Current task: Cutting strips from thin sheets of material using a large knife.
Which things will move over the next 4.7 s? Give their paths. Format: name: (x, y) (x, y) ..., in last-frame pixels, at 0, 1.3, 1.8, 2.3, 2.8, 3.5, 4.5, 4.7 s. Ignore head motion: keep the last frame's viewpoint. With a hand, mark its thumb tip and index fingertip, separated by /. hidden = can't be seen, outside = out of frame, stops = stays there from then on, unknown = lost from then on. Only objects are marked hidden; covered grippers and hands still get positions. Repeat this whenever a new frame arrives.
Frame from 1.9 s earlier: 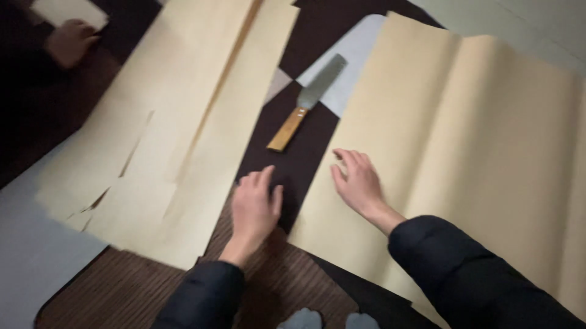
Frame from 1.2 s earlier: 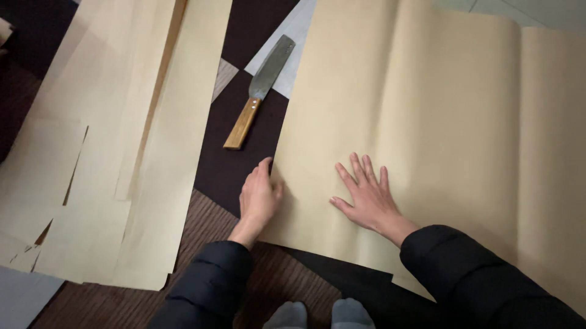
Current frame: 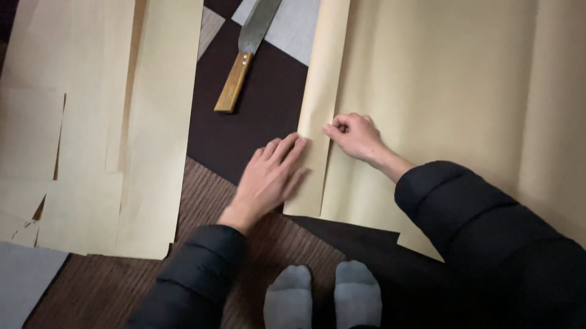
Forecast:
left hand: (304, 172)/(306, 138) (301, 193)/(308, 159) (300, 192)/(307, 159) (300, 192)/(307, 160) (299, 190)/(306, 158) (295, 192)/(303, 161) (291, 189)/(300, 158) (289, 188)/(300, 158)
right hand: (326, 131)/(334, 137) (338, 144)/(347, 148) (338, 144)/(349, 150) (338, 143)/(349, 147) (337, 142)/(348, 148) (336, 143)/(349, 149) (308, 127)/(299, 108) (306, 140)/(301, 112)

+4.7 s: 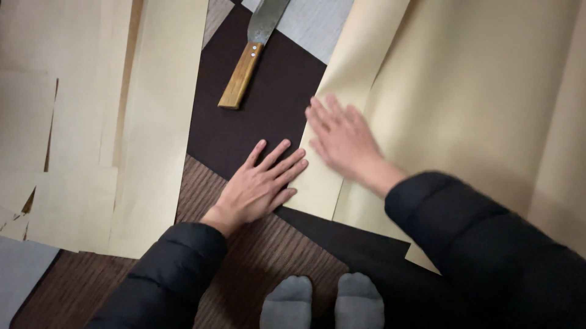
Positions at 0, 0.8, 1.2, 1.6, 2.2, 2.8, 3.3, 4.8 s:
left hand: (295, 191)/(307, 160) (292, 206)/(302, 176) (292, 174)/(313, 154) (271, 242)/(296, 222) (303, 150)/(311, 120) (300, 135)/(307, 106) (318, 97)/(322, 65) (315, 94)/(318, 66)
right hand: (312, 141)/(308, 111) (316, 120)/(308, 93) (316, 121)/(308, 94) (315, 121)/(306, 94) (314, 124)/(301, 95) (326, 43)/(322, 20) (322, 51)/(320, 25) outside

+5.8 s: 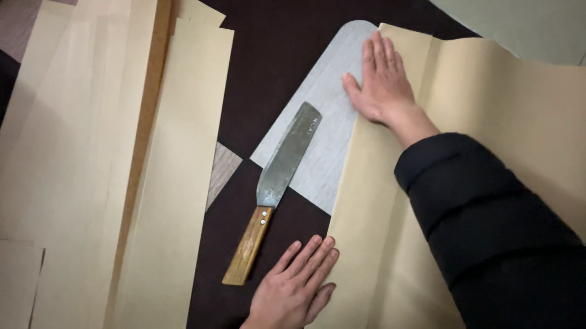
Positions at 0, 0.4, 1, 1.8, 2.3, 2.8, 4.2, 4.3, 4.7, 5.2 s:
large knife with wooden handle: (271, 192) (271, 192) (271, 192) (271, 192) (271, 192) (271, 192) outside outside outside outside
left hand: (333, 288)/(335, 250) (335, 285)/(337, 246) (330, 293)/(328, 261) outside outside/(308, 314) outside outside outside outside outside
right hand: (348, 75)/(369, 39) (352, 67)/(373, 35) (299, 235)/(321, 190) (308, 259)/(316, 213) (330, 296)/(337, 251) (329, 292)/(337, 250) (323, 289)/(322, 249) (323, 289)/(323, 248) (322, 296)/(322, 252) (319, 304)/(322, 253)

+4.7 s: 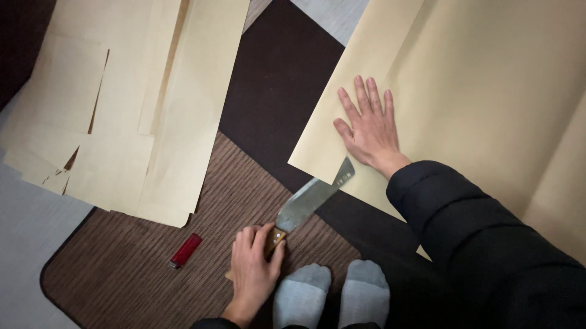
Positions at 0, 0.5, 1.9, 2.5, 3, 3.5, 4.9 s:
large knife with wooden handle: (292, 218) (284, 200) (278, 200) (278, 201) (277, 202) (278, 198) (301, 117)
left hand: (283, 244)/(272, 224) (281, 228)/(268, 211) (274, 227)/(259, 209) (274, 226)/(260, 209) (273, 228)/(259, 212) (274, 224)/(260, 206) (298, 144)/(286, 124)
right hand: (337, 120)/(343, 89) (334, 124)/(343, 89) (333, 129)/(345, 90) (334, 131)/(346, 92) (334, 134)/(350, 93) (333, 139)/(350, 97) (330, 141)/(349, 97)

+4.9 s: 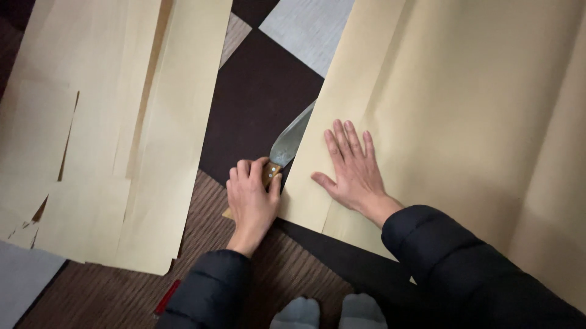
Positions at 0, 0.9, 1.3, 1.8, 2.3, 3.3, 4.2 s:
large knife with wooden handle: (282, 153) (288, 123) (288, 123) (286, 133) (292, 115) (316, 45) outside
left hand: (280, 180)/(268, 162) (310, 167)/(312, 153) (298, 151)/(296, 126) (280, 155)/(269, 135) (285, 136)/(274, 117) (311, 70)/(300, 49) (336, 9)/outside
right hand: (312, 176)/(328, 132) (331, 97)/(340, 67) (346, 55)/(361, 24) (349, 55)/(368, 24) (348, 52)/(369, 21) (344, 49)/(369, 14) (340, 55)/(368, 20)

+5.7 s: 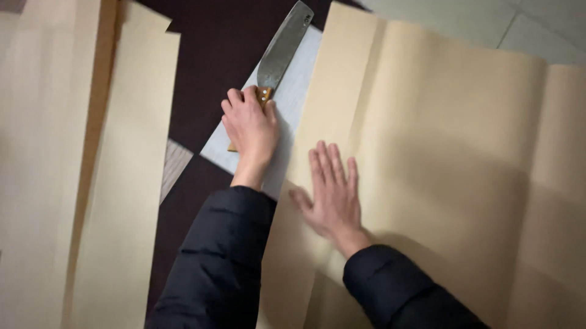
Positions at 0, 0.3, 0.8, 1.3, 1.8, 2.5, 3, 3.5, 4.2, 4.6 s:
large knife with wooden handle: (269, 75) (254, 141) (231, 183) stops
large tan paper sheet: (444, 192) (444, 192) (444, 192) (444, 192) (444, 192) (444, 192) (444, 192) (444, 192) (420, 193) (431, 200)
long tan paper strip: (316, 164) (316, 164) (320, 185) (310, 196) (282, 215) (147, 279) (121, 272) stops
left hand: (273, 105)/(256, 92) (261, 172)/(242, 158) (288, 317)/(256, 289) outside/(264, 314) outside outside outside (272, 300)/(240, 271) (254, 323)/(243, 290) outside/(273, 299)
right hand: (291, 191)/(312, 151) (312, 187)/(319, 168) (315, 194)/(318, 181) (312, 257)/(318, 224) (296, 216)/(307, 210) (167, 262)/(176, 236) (196, 258)/(196, 240) (302, 286)/(305, 248) (290, 321)/(287, 270) (294, 325)/(290, 273)

